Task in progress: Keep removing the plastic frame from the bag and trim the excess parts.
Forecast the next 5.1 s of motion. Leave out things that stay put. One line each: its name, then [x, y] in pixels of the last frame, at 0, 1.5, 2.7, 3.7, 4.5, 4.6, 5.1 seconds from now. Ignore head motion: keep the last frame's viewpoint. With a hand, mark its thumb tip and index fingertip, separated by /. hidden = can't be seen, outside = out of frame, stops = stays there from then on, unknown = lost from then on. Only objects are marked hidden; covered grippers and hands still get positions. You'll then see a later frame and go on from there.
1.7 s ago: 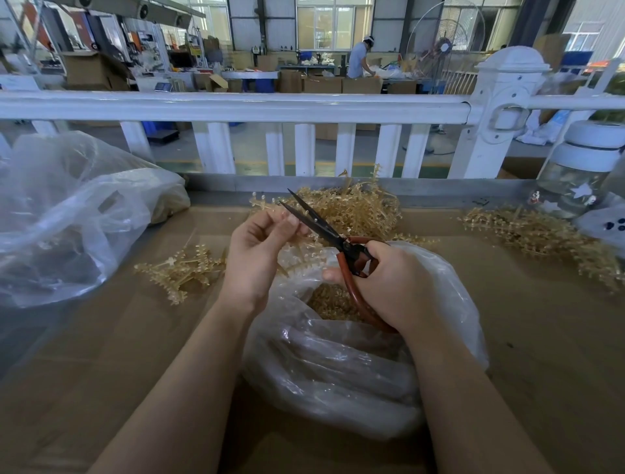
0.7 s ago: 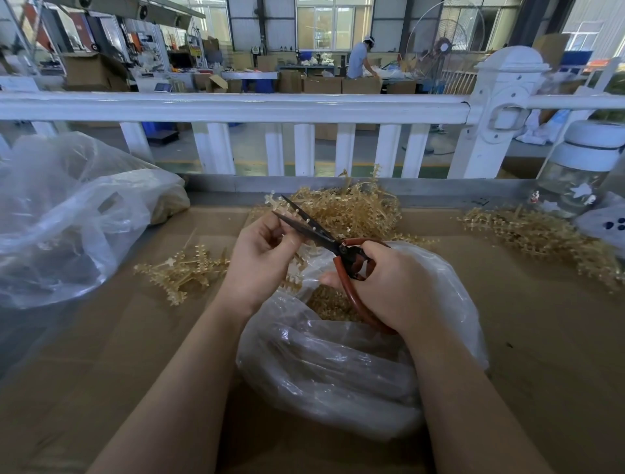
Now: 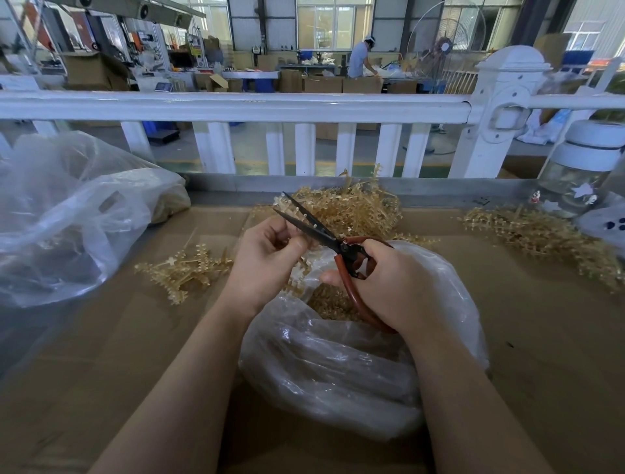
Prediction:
gold plastic sprig frame: [295, 240] [303, 250] [303, 253] [305, 257] [308, 261] stops
left hand: [304, 237]/[310, 239] [305, 232]/[315, 237] [301, 226]/[310, 226] [305, 234]/[311, 234] [313, 234]/[319, 235] stops

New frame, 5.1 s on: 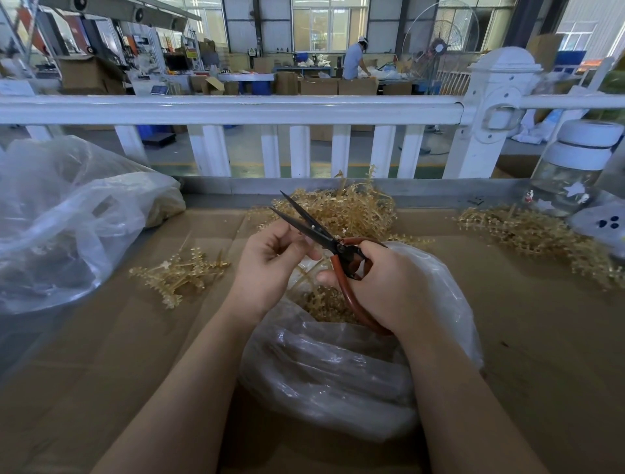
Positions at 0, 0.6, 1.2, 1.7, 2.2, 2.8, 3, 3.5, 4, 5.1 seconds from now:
red-handled scissors: [339, 248] [347, 238] [375, 220] [407, 210] [393, 214] [367, 222] [351, 230] [343, 237] [340, 251] [339, 250]
gold plastic sprig frame: [302, 264] [306, 266] [325, 261] [334, 240] [328, 238] [308, 227] [305, 228] [286, 224] [273, 217] [267, 216]
left hand: [307, 241]/[316, 240] [306, 235]/[310, 238] [304, 223]/[292, 205] [335, 254]/[335, 260] [334, 256]/[338, 260] [321, 246]/[314, 240] [323, 249]/[317, 244] [312, 243]/[310, 237] [301, 239]/[294, 234] [295, 234]/[285, 220]
right hand: [314, 272]/[340, 260] [322, 256]/[338, 261] [341, 243]/[346, 242] [372, 228]/[368, 239] [361, 231]/[364, 234] [339, 239]/[348, 256] [326, 249]/[333, 258] [317, 256]/[335, 256] [317, 269]/[339, 252] [316, 269]/[342, 258]

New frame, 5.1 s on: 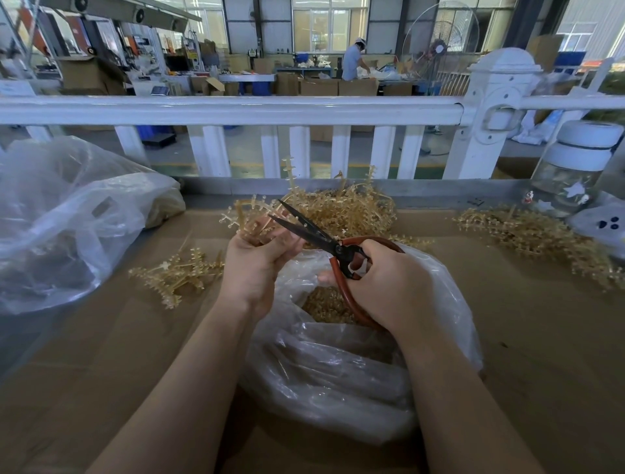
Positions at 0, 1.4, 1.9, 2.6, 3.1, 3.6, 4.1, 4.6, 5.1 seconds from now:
gold plastic sprig frame: [268, 217] [269, 218] [272, 215] [274, 222] [275, 223] [276, 224] [276, 224] [277, 223] [292, 239]
left hand: [295, 235]/[285, 221] [305, 239]/[302, 230] [293, 230]/[297, 228] [295, 236]/[296, 237] [297, 240]/[298, 240] [298, 237]/[294, 236] [296, 237]/[290, 236] [298, 233]/[301, 235] [311, 250]/[311, 246]
right hand: [316, 269]/[342, 258] [316, 271]/[343, 260] [318, 269]/[346, 261] [318, 269]/[345, 256] [318, 269]/[346, 259] [318, 267]/[346, 259] [321, 267]/[349, 265] [319, 265]/[356, 273] [320, 259]/[340, 272]

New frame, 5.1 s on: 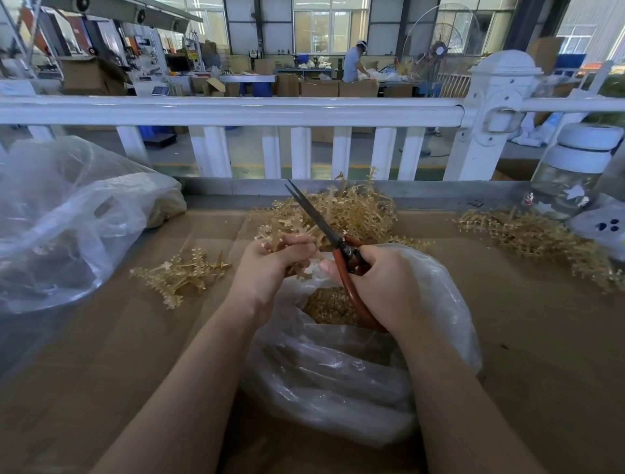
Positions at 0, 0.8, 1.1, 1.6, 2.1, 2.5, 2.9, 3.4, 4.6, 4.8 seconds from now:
gold plastic sprig frame: [293, 239] [306, 240] [297, 239] [293, 246] [292, 246] [290, 243] [294, 248] stops
left hand: [312, 251]/[312, 247] [320, 243]/[321, 245] [299, 230]/[304, 237] [304, 232]/[304, 243] [301, 230]/[310, 239] [294, 225]/[301, 224] [299, 228]/[311, 228] [299, 230]/[310, 236] [299, 231]/[312, 223] [297, 230]/[309, 224]
right hand: [321, 260]/[340, 273] [325, 259]/[332, 269] [321, 256]/[342, 255] [319, 268]/[347, 262] [318, 268]/[346, 265] [316, 268]/[341, 261] [316, 269]/[339, 260] [313, 272]/[332, 257] [327, 264]/[352, 278] [323, 264]/[353, 281]

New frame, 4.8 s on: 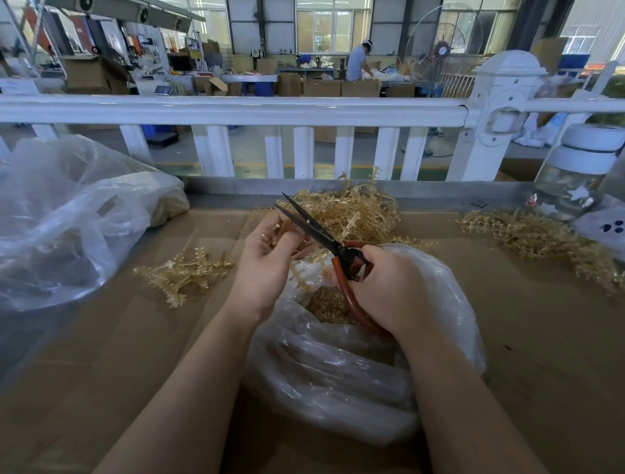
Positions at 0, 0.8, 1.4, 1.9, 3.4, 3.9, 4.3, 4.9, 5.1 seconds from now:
red-handled scissors: [341, 251] [342, 248] [350, 235] [377, 221] [353, 233] [340, 253] stops
gold plastic sprig frame: [300, 250] [301, 246] [322, 246] [330, 239] [297, 213] [285, 214] stops
left hand: [300, 229]/[313, 224] [295, 228]/[304, 230] [317, 235]/[310, 243] [344, 259]/[344, 268] [298, 233]/[297, 217] [298, 241]/[293, 230] [304, 244]/[301, 226] [303, 239]/[300, 234] [298, 240]/[303, 234]
right hand: [327, 263]/[356, 280] [326, 261]/[345, 275] [331, 258]/[338, 272] [352, 243]/[352, 253] [329, 250]/[344, 259] [319, 270]/[345, 259] [318, 272]/[345, 263] stops

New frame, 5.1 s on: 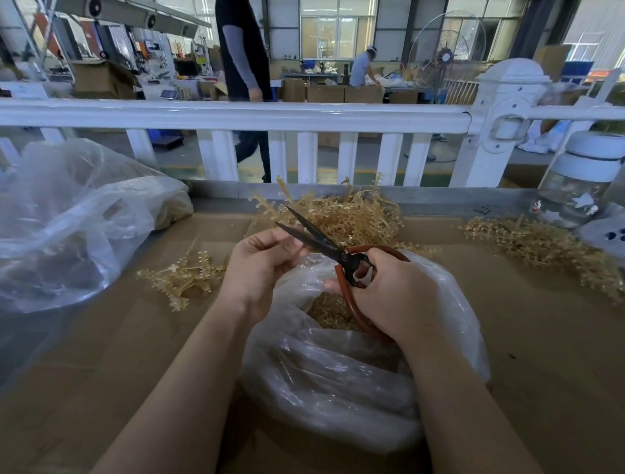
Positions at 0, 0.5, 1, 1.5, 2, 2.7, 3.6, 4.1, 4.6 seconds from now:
red-handled scissors: [345, 258] [343, 259] [343, 259] [343, 257] [346, 251] [361, 235] [339, 259] [345, 257] [344, 257]
gold plastic sprig frame: [292, 218] [297, 221] [301, 224] [304, 225] [301, 221] [324, 232] [312, 222] [307, 229] [308, 228]
left hand: [300, 246]/[305, 240] [306, 248]/[308, 245] [304, 253]/[308, 250] [308, 252]/[313, 255] [307, 247]/[309, 241] [346, 261]/[338, 253] [304, 239]/[311, 245] [307, 246]/[311, 251] [308, 240]/[311, 249]
right hand: [321, 278]/[352, 271] [322, 278]/[355, 277] [321, 276]/[353, 273] [320, 280]/[349, 271] [326, 268]/[348, 280] [340, 255]/[343, 269] [315, 279]/[341, 263] [320, 279]/[352, 269] [320, 278]/[349, 272]

